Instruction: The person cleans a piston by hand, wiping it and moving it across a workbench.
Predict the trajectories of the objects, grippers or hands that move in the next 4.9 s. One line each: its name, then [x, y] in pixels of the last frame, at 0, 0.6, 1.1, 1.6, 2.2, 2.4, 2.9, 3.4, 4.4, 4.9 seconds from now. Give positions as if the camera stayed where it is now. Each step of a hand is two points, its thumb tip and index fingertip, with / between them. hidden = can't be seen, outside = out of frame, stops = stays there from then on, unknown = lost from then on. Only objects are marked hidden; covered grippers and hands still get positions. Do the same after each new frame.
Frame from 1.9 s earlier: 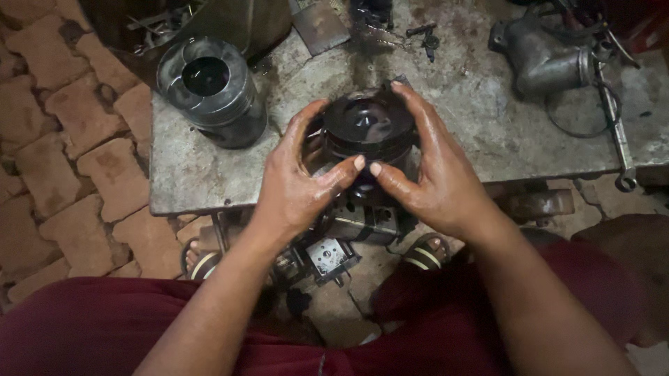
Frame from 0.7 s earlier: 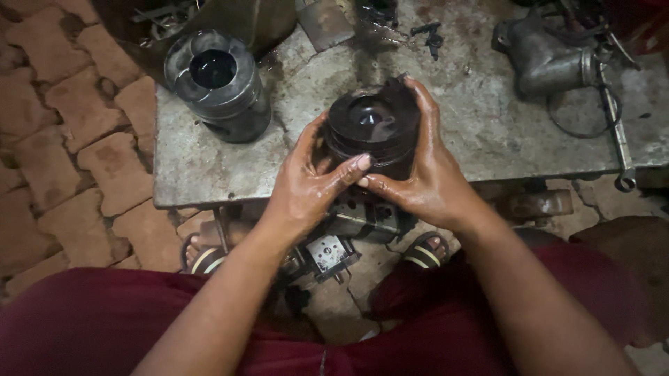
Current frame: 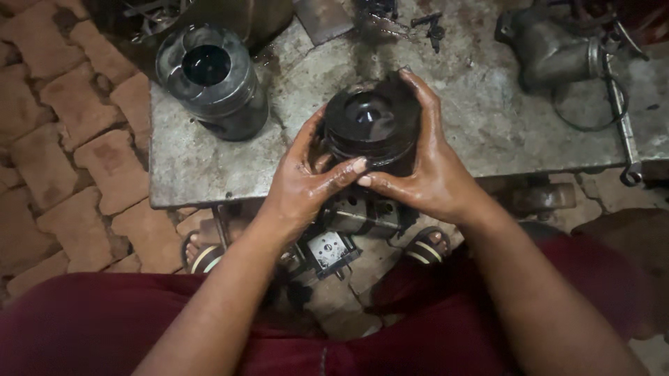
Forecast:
dark oily piston: [371, 129] [378, 132] [381, 130] [373, 123] [359, 118] [358, 119] [352, 120] [354, 121] [351, 120] [364, 120]
left hand: [362, 162]/[339, 103] [375, 170]/[351, 110] [365, 161]/[345, 107] [357, 143]/[335, 94] [359, 134]/[316, 87] [378, 170]/[312, 85] [369, 173]/[307, 94] [363, 165]/[305, 86] [348, 150]/[312, 74] [350, 135]/[318, 80]
right hand: [360, 183]/[408, 72] [365, 194]/[424, 69] [377, 183]/[421, 66] [361, 163]/[398, 69] [376, 134]/[381, 73] [371, 138]/[380, 76] [358, 155]/[384, 64] [357, 142]/[380, 74] [357, 158]/[372, 70] [361, 141]/[408, 80]

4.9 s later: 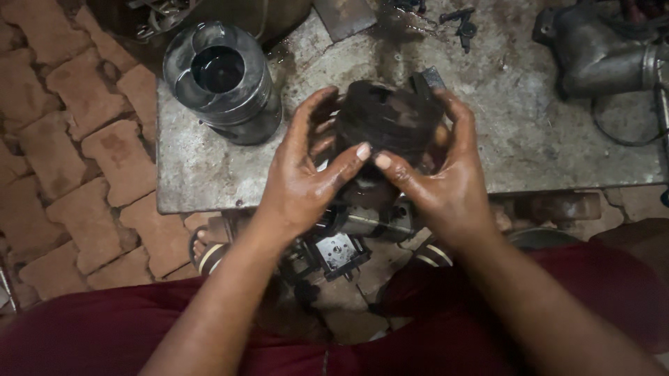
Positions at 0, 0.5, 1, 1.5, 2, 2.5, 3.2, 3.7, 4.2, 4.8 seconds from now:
dark oily piston: [383, 136] [379, 148] [359, 173] [363, 182] [362, 180] [368, 150] [381, 158] [378, 153] stops
left hand: [367, 153]/[334, 89] [366, 163]/[340, 104] [361, 154]/[331, 118] [356, 161]/[333, 139] [347, 153]/[342, 142] [358, 184]/[355, 132] [369, 218]/[335, 92] [364, 210]/[325, 84] [369, 211]/[325, 88] [377, 213]/[332, 90]
right hand: [379, 161]/[434, 91] [391, 159]/[422, 91] [387, 163]/[400, 121] [379, 174]/[394, 139] [367, 156]/[383, 122] [363, 196]/[393, 97] [383, 225]/[418, 94] [381, 217]/[416, 98] [382, 220]/[412, 101] [387, 216]/[418, 94]

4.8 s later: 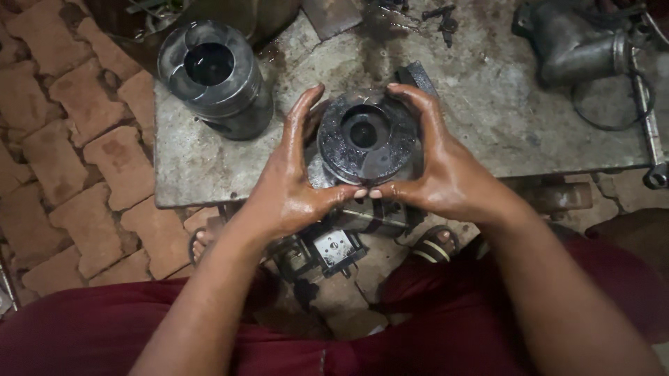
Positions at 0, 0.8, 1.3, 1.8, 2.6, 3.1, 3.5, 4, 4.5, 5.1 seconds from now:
dark oily piston: [366, 142] [364, 132] [364, 129] stops
left hand: [365, 200]/[318, 85] [359, 183]/[315, 87] [359, 176]/[342, 114] [358, 181]/[359, 129] [362, 172]/[362, 123] [356, 170]/[361, 121] [367, 176]/[358, 123] [365, 169]/[359, 122] [367, 169]/[359, 121] [355, 171]/[357, 122]
right hand: [375, 204]/[398, 86] [373, 190]/[392, 81] [371, 180]/[381, 107] [374, 180]/[376, 112] [376, 180]/[372, 121] [375, 181]/[381, 124] [363, 173]/[376, 113] [366, 169]/[377, 111] stops

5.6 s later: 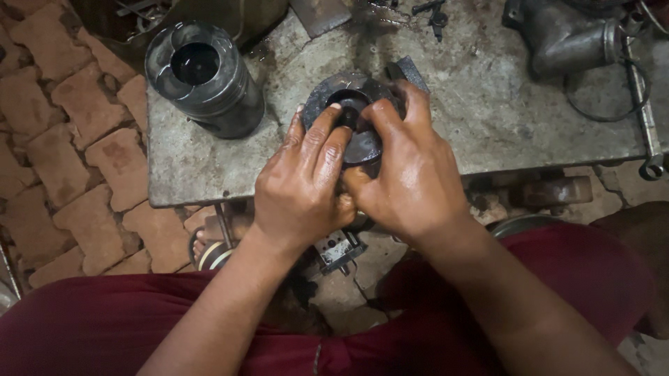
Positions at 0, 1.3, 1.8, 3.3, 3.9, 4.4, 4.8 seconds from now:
left hand: [341, 175]/[342, 123] [344, 179]/[344, 124] [328, 152]/[309, 106] [353, 181]/[293, 76] [350, 184]/[300, 84] [361, 189]/[296, 76] [362, 191]/[302, 79]
right hand: [357, 170]/[369, 108] [358, 165]/[371, 107] [372, 168]/[377, 114] [356, 189]/[372, 56] [364, 204]/[364, 58] [370, 201]/[364, 63] [376, 196]/[392, 44]

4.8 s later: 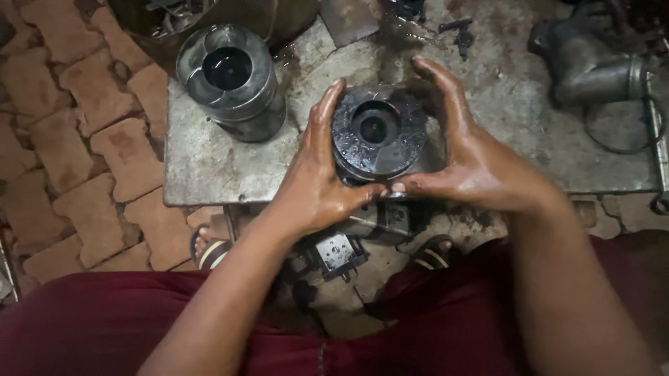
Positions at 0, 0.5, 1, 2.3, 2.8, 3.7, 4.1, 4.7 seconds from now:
dark oily piston: [377, 136] [382, 131] stops
left hand: [382, 193]/[337, 80] [380, 183]/[371, 96] [379, 182]/[380, 132] [375, 181]/[379, 123] [377, 174]/[375, 124] [379, 179]/[347, 78] [378, 181]/[336, 69] [374, 178]/[342, 79]
right hand: [400, 199]/[428, 54] [384, 190]/[399, 97] [393, 185]/[397, 111] [386, 177]/[397, 109] [388, 175]/[400, 112] [388, 185]/[408, 74] [386, 188]/[402, 73] [386, 196]/[400, 90]

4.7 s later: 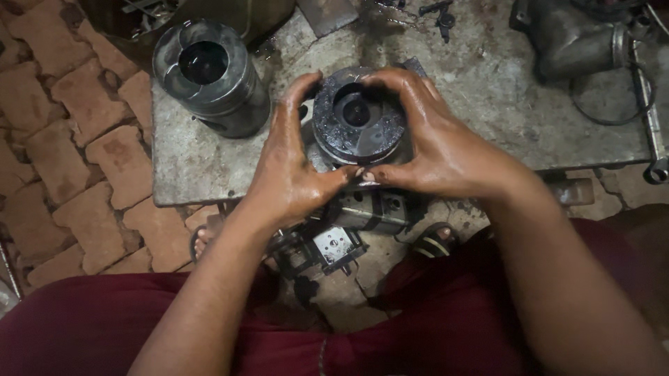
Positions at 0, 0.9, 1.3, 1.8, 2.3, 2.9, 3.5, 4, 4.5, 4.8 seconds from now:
left hand: [353, 173]/[311, 73] [361, 175]/[325, 77] [355, 174]/[325, 77] [359, 175]/[326, 82] [359, 166]/[329, 83] [358, 167]/[335, 80] [355, 167]/[333, 85] [364, 165]/[332, 80] [358, 171]/[329, 85] [358, 171]/[327, 87]
right hand: [365, 190]/[372, 80] [368, 183]/[366, 98] [366, 179]/[369, 98] [367, 169]/[381, 102] [368, 167]/[391, 98] [372, 162]/[394, 95] [368, 162]/[389, 97] [373, 159]/[394, 100] [370, 172]/[387, 106] [355, 176]/[379, 96]

